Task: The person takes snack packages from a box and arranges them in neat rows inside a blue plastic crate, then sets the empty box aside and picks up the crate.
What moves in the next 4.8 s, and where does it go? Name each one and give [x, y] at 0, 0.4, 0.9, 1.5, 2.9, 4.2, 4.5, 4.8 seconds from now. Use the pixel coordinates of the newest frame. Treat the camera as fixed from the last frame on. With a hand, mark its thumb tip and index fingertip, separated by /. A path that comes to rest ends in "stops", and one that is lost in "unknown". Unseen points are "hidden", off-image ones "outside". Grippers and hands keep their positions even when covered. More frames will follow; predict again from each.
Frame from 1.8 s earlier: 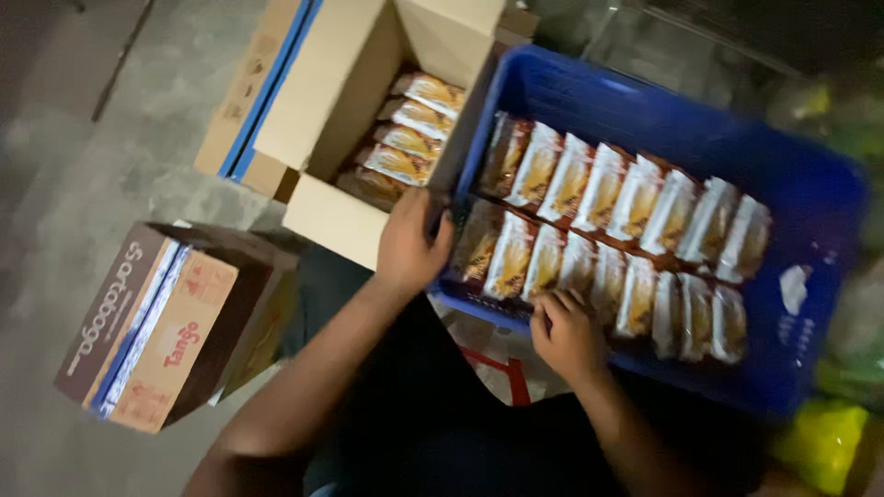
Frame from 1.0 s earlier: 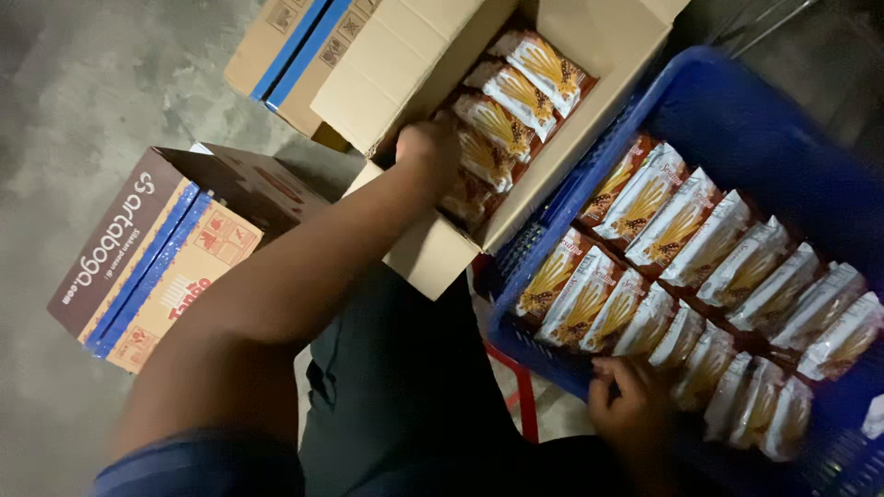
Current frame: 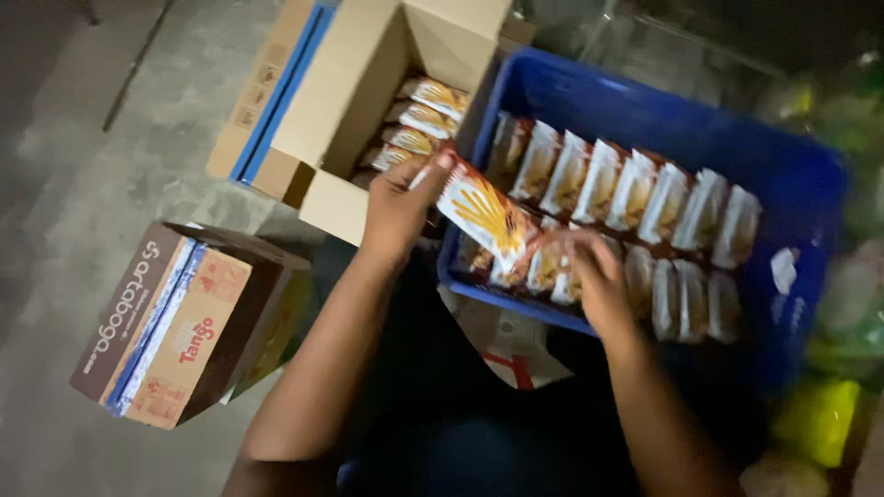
white and brown snack packet: [483, 211] [546, 262] [555, 257] [552, 262] stops
white and brown snack packet: hidden hidden hidden hidden [411, 190] [399, 144] [410, 109] [508, 237]
left hand: [450, 169]/[449, 171] [520, 211]/[517, 205] [512, 249]/[495, 248] [509, 247]/[495, 245] [399, 173]/[394, 171] [379, 127]/[379, 132] [376, 107]/[370, 132] [487, 209]/[464, 191]
right hand: [577, 257]/[561, 250] [577, 298]/[576, 271] [561, 282]/[579, 266] [551, 278]/[576, 242] [545, 297]/[538, 299] [548, 293]/[542, 293] [545, 291]/[544, 294] [567, 268]/[552, 257]

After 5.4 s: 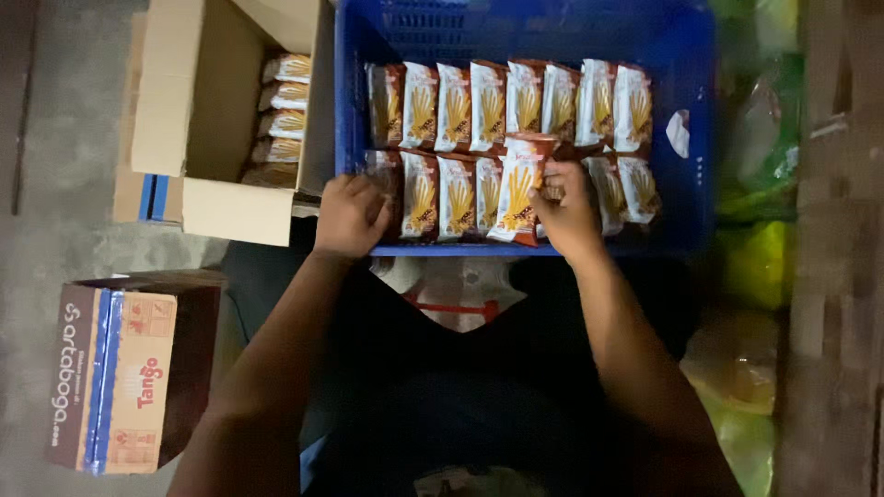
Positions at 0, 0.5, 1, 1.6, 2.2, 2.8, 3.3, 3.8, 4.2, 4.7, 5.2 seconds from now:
white and brown snack packet: [522, 188] [489, 200] [487, 190] stops
white and brown snack packet: hidden hidden hidden hidden [291, 158] [263, 145] [170, 81] [378, 175] [507, 205] [530, 185] [525, 186]
left hand: [389, 208]/[377, 200] [389, 205]/[378, 206] [386, 203]/[375, 204] [291, 144]/[297, 144] [287, 176]/[264, 162] [250, 145]/[247, 137] [112, 106]/[124, 105] [331, 127]/[333, 132] [430, 180]/[439, 175] [427, 218]/[421, 216] [420, 215]/[419, 209]
right hand: [531, 198]/[549, 175] [499, 208]/[508, 189] [457, 225]/[470, 178] [458, 221]/[455, 211] [471, 225]/[462, 222] [467, 219]/[454, 216] [467, 217]/[455, 220] [450, 180]/[438, 155] [523, 224]/[524, 200] [535, 198]/[547, 189] [515, 204]/[524, 160]

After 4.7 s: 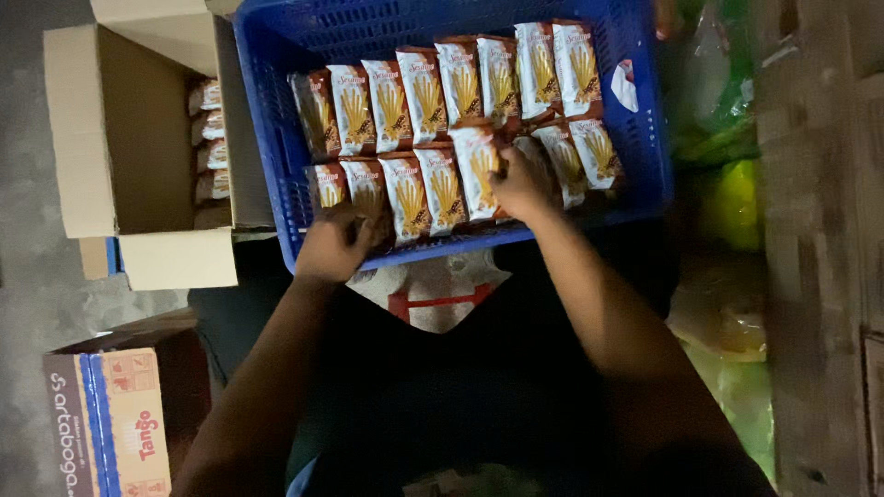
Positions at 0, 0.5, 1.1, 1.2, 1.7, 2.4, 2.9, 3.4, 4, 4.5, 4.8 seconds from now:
white and brown snack packet: hidden hidden hidden hidden [202, 203] [251, 192] [246, 189] [94, 168] [234, 207] [434, 229] [517, 166]
left hand: [373, 231]/[369, 229] [366, 229]/[365, 222] [356, 230]/[357, 227] [343, 230]/[345, 229] [194, 169]/[193, 162] [230, 187]/[228, 192] [224, 192]/[220, 189] [83, 185]/[71, 199] [151, 191]/[138, 193] [351, 221]/[339, 203] [366, 231]/[357, 215]
right hand: [485, 185]/[496, 173] [464, 196]/[465, 149] [442, 197]/[451, 159] [443, 207]/[447, 179] [462, 213]/[457, 211] [483, 211]/[484, 212] [469, 214]/[473, 212] [465, 212]/[456, 208] [441, 208]/[430, 204] [470, 236]/[463, 215] [542, 182]/[542, 160]

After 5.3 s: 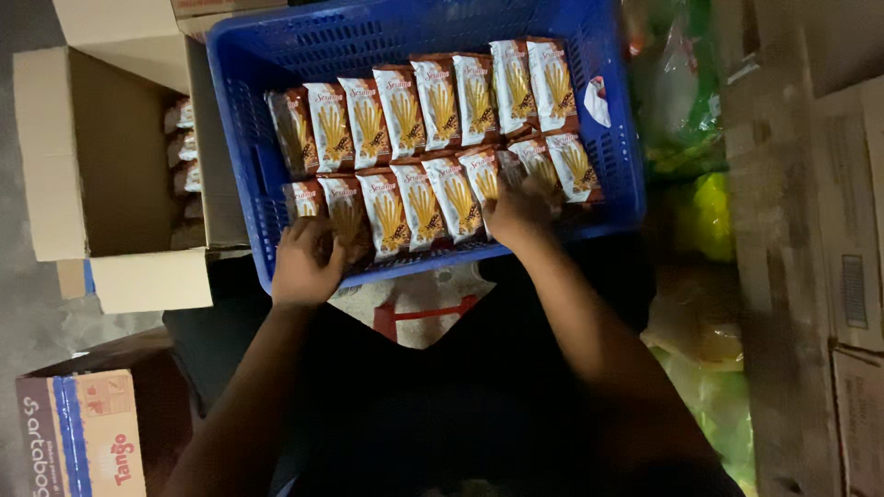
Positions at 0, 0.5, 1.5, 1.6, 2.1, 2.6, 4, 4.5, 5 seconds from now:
white and brown snack packet: [210, 175] [210, 175] [210, 175] [210, 175] [210, 175] [229, 177] [387, 250] [531, 177] [521, 177]
left hand: [338, 246]/[334, 239] [337, 246]/[332, 242] [228, 224]/[231, 222] [157, 198]/[162, 200] [193, 188]/[193, 194] [220, 186]/[221, 185] [333, 250]/[331, 221] [382, 275]/[372, 256] [377, 276]/[371, 258]
right hand: [487, 208]/[498, 181] [433, 229]/[438, 176] [439, 227]/[434, 224] [439, 231]/[433, 230] [463, 227]/[465, 228] [489, 232]/[500, 242] [416, 270]/[411, 234] [546, 192]/[547, 170] [503, 202]/[508, 152]

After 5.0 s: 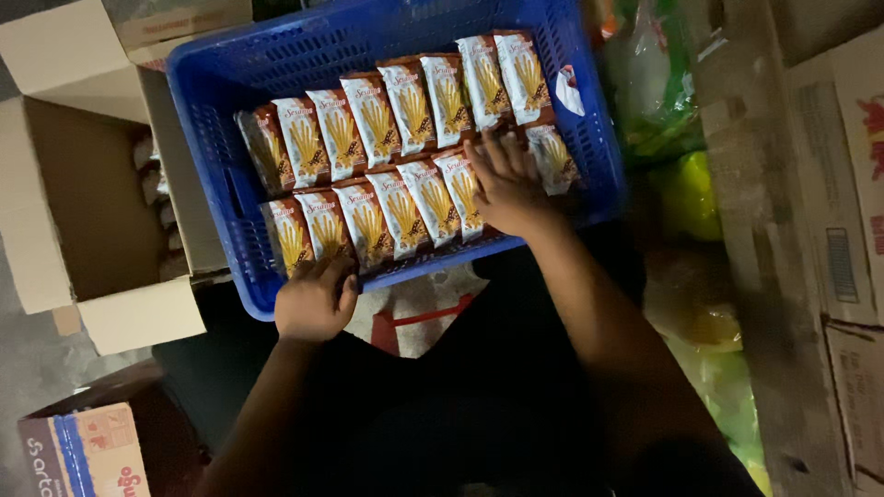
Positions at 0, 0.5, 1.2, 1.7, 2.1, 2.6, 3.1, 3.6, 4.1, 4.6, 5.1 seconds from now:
white and brown snack packet: [153, 182] [153, 182] [153, 182] [196, 172] [183, 175] [134, 219] [365, 294] [479, 256] [528, 165] stops
left hand: [357, 286]/[349, 268] [339, 285]/[338, 273] [192, 216]/[162, 190] [174, 171]/[206, 190] [161, 167]/[197, 184] [124, 243]/[131, 257] [334, 274]/[338, 262] [307, 242]/[305, 246] [312, 259]/[311, 260] stops
right hand: [477, 200]/[477, 149] [466, 210]/[464, 175] [440, 238]/[444, 241] [427, 228]/[443, 235] [462, 232]/[465, 230] [427, 236]/[429, 234] [386, 319]/[382, 280] [503, 281]/[501, 255] [543, 188]/[545, 170] [499, 196]/[499, 159] [459, 214]/[446, 197]

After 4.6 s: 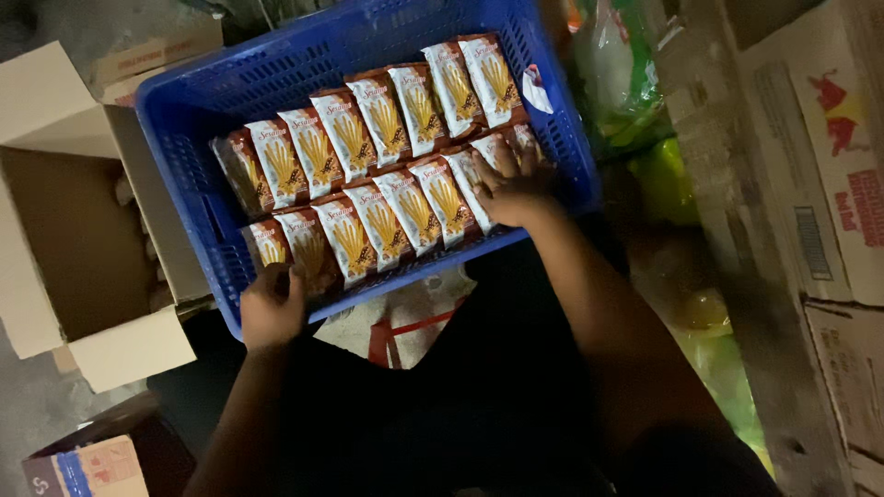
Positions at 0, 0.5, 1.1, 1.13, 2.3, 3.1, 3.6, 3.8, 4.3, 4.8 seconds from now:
white and brown snack packet: [120, 184] [120, 184] [120, 184] [120, 184] [131, 174] [282, 272] [491, 171] [531, 162] [526, 152] [523, 150]
left hand: [296, 275]/[296, 277] [291, 277]/[292, 277] [86, 304]/[101, 300] [68, 301]/[81, 297] [76, 191]/[106, 188] [243, 294]/[229, 310] [313, 306]/[303, 299] [324, 304]/[312, 300] stops
right hand: [476, 197]/[474, 161] [436, 219]/[420, 204] [368, 268]/[365, 269] [368, 269]/[365, 270] [404, 258]/[387, 246] [332, 281]/[329, 250] [511, 203]/[516, 179] [551, 190]/[556, 165] [503, 189]/[526, 156] [480, 195]/[506, 162]

